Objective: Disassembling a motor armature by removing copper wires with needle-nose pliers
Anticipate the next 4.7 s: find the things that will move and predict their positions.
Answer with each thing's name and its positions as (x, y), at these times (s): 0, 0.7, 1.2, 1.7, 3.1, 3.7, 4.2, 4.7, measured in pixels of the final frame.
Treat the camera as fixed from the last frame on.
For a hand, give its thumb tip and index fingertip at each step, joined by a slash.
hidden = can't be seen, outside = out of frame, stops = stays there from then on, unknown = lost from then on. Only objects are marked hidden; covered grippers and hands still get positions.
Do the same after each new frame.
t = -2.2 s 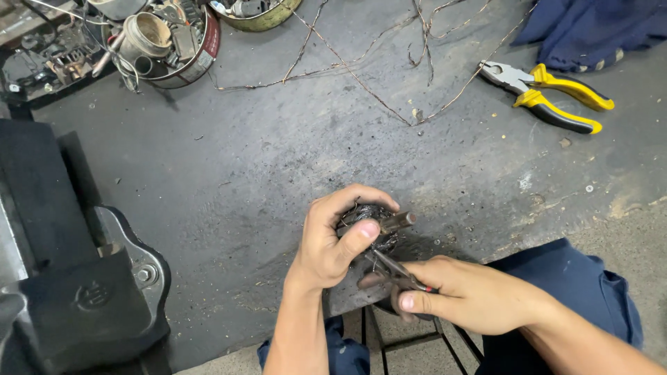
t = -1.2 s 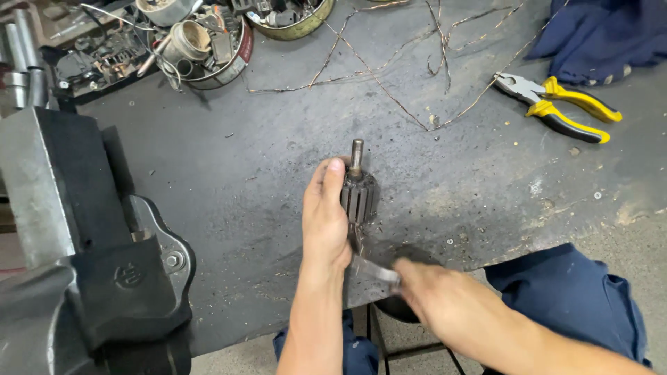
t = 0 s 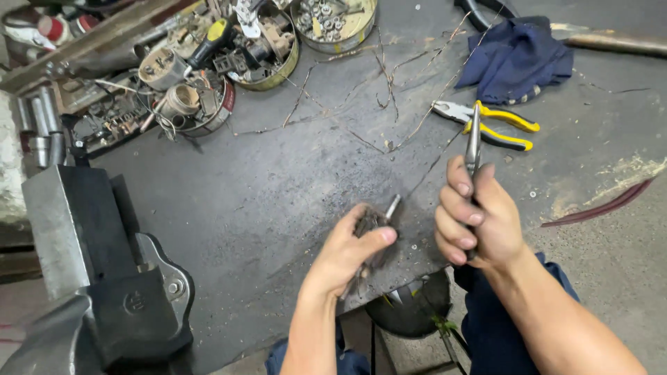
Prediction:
motor armature with steel shaft: (373, 233) (286, 204) (287, 210) (312, 233) (332, 239) (340, 232) (334, 222) (347, 209)
dark-handled needle-nose pliers: (472, 167) (347, 347) (351, 352) (365, 330) (364, 271) (371, 255) (358, 221) (370, 256)
long copper wire strand: (435, 165) (308, 284) (313, 280) (307, 321) (333, 320) (342, 308) (376, 298) (420, 284)
left hand: (393, 230)/(384, 221) (268, 190)/(274, 186) (277, 198)/(280, 188) (283, 220)/(309, 206) (327, 230)/(329, 218) (347, 215)/(350, 211) (312, 189)/(330, 202) (332, 178)/(342, 186)
right hand: (491, 161)/(466, 189) (343, 374)/(338, 358) outside/(350, 359) (361, 353)/(336, 342) (377, 284)/(369, 272) (382, 272)/(372, 259) (384, 220)/(373, 205) (376, 280)/(392, 284)

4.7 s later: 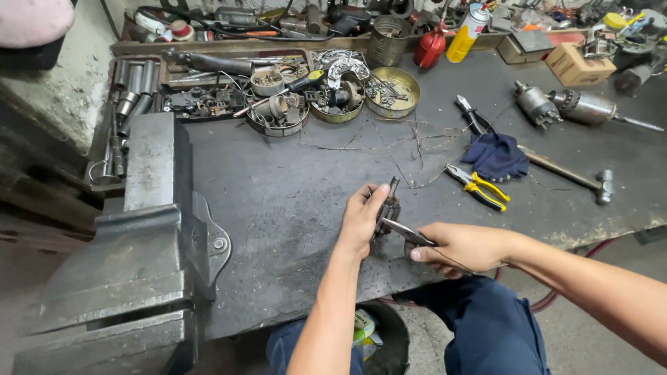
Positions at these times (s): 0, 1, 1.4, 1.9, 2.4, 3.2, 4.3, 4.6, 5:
motor armature with steel shaft: (387, 210) (395, 215) (362, 200) (360, 208) (368, 226) (375, 215) (380, 222) (360, 210) (332, 204)
dark-handled needle-nose pliers: (413, 235) (418, 237) (419, 257) (417, 268) (443, 271) (442, 290) (398, 258) (381, 275) (399, 261)
long copper wire strand: (448, 258) (398, 273) (415, 286) (424, 305) (475, 323) (417, 257) (407, 324) (375, 316) (375, 238)
left hand: (385, 184)/(386, 194) (392, 185)/(392, 197) (366, 179)/(363, 179) (356, 184)/(366, 187) (365, 209)/(367, 205) (381, 200)/(375, 204) (388, 209)/(386, 210) (357, 186)/(357, 193) (322, 184)/(334, 185)
right hand: (414, 253)/(426, 259) (434, 260)/(433, 259) (418, 271)/(430, 267) (410, 279)/(414, 277) (440, 281)/(445, 287) (451, 303)/(441, 311) (388, 269)/(393, 275) (382, 293)/(379, 278) (394, 274)/(385, 268)

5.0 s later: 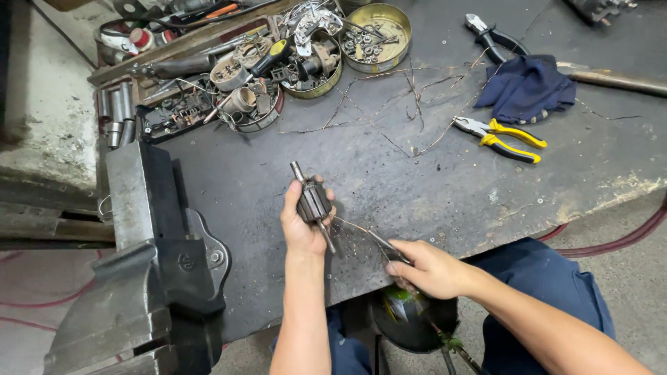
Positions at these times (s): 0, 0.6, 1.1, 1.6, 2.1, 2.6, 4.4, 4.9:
motor armature with steel shaft: (313, 202) (363, 217) (385, 231) (394, 251) (402, 240) (349, 189) (331, 188) (304, 176)
dark-handled needle-nose pliers: (395, 253) (432, 229) (446, 199) (453, 187) (454, 140) (431, 299) (609, 204) (665, 216)
long copper wire strand: (365, 231) (410, 208) (457, 168) (448, 138) (486, 87) (492, 271) (476, 179) (491, 115)
left hand: (296, 184)/(311, 180) (368, 210)/(374, 197) (399, 230)/(402, 222) (411, 252)/(407, 241) (416, 235)/(408, 230) (336, 169)/(346, 180) (343, 184)/(331, 174) (292, 161)/(294, 164)
right hand: (389, 269)/(381, 262) (432, 232)/(422, 249) (457, 190)/(439, 214) (465, 169)/(448, 190) (459, 135)/(447, 155) (443, 320)/(436, 323) (648, 224)/(589, 245) unknown

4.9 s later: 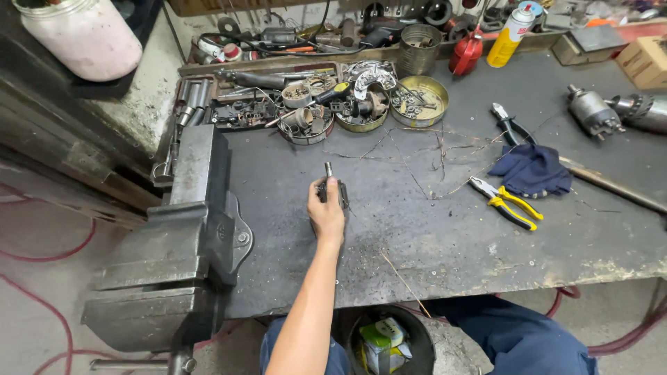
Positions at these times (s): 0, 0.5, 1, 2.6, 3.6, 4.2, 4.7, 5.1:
motor armature with steel shaft: (333, 193) (344, 208) (390, 253) (354, 205) (362, 214) (368, 213) (373, 212) (363, 202)
dark-handled needle-nose pliers: (625, 286) (653, 310) (633, 30) hidden (371, 237) (378, 234) (380, 231) (374, 238)
long copper wire strand: (505, 174) (518, 145) (529, 121) hidden (439, 222) (447, 230) (450, 224) (445, 227)
left hand: (329, 177)/(328, 181) (342, 187)/(354, 193) (404, 241)/(400, 243) (354, 188)/(356, 193) (363, 195)/(367, 196) (376, 196)/(373, 198) (385, 192)/(381, 199) (374, 185)/(370, 188)

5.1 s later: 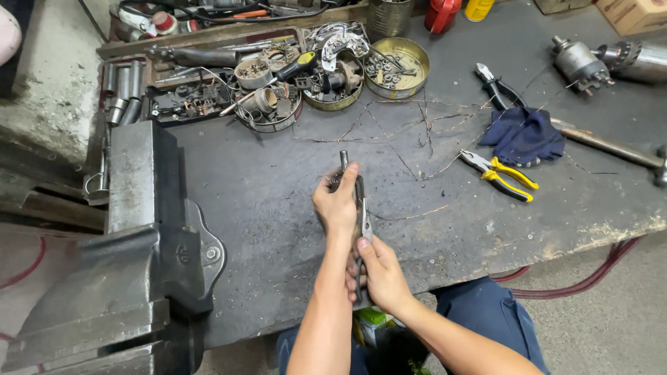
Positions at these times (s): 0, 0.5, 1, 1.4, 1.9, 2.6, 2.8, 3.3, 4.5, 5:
motor armature with steel shaft: (347, 187) (343, 189) (326, 198) (370, 197) (378, 210) (392, 220) (396, 221) (388, 229) (331, 207) (338, 210)
dark-handled needle-nose pliers: (365, 229) (368, 250) (371, 255) (427, 194) (432, 196) (450, 204) (445, 203) (440, 210) (408, 239) (410, 235)
long copper wire strand: (443, 208) (456, 226) (467, 221) (544, 164) (559, 170) (571, 197) (581, 179) (544, 163) (539, 203) (533, 225)
left hand: (357, 168)/(353, 171) (339, 170)/(338, 174) (291, 180)/(323, 184) (372, 176)/(371, 178) (380, 191)/(371, 192) (405, 218)/(400, 205) (411, 224)/(405, 211) (406, 228)/(391, 217) (320, 191)/(323, 187) (301, 205)/(340, 186)
right hand: (360, 239)/(356, 253) (364, 250)/(359, 267) (371, 254)/(362, 269) (433, 187)/(421, 201) (439, 182)/(428, 198) (457, 199)/(442, 222) (454, 195)/(440, 218) (442, 202)/(434, 223) (412, 262)/(388, 243) (421, 249)/(415, 211)

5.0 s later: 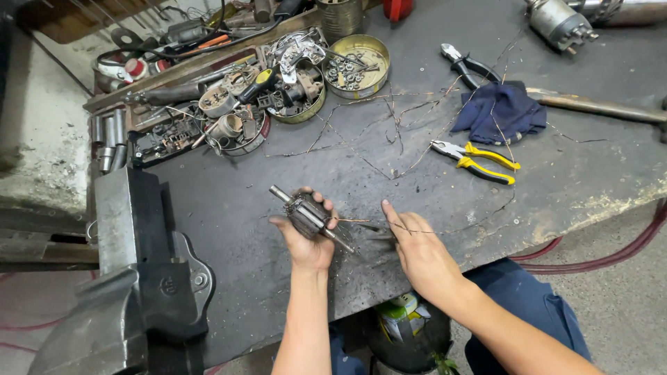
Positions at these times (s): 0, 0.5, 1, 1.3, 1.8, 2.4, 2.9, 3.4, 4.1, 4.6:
motor armature with steel shaft: (307, 216) (339, 217) (352, 228) (358, 234) (355, 230) (362, 250) (344, 224) (346, 223) (329, 237) (313, 213)
dark-handled needle-nose pliers: (384, 230) (374, 219) (390, 237) (391, 246) (385, 227) (425, 197) (407, 185) (383, 10) (181, 182) (454, 155)
long copper wire strand: (505, 203) (524, 208) (544, 193) (551, 189) (553, 174) (571, 149) (537, 171) hidden hidden hidden
left hand: (268, 218)/(307, 192) (317, 203)/(342, 196) (350, 205)/(365, 216) (355, 212)/(375, 222) (331, 204)/(360, 214) (358, 221)/(379, 236) (329, 200)/(356, 209) (334, 198)/(352, 206) (304, 195)/(318, 198) (295, 197)/(313, 193)
right hand: (398, 242)/(385, 205) (382, 227)/(371, 189) (378, 248)/(376, 233) (385, 261)/(386, 258) (395, 224)/(377, 197) (411, 214)/(409, 217) (396, 194)/(398, 199) outside/(354, 0) (178, 199)/(183, 200) (449, 170)/(457, 164)

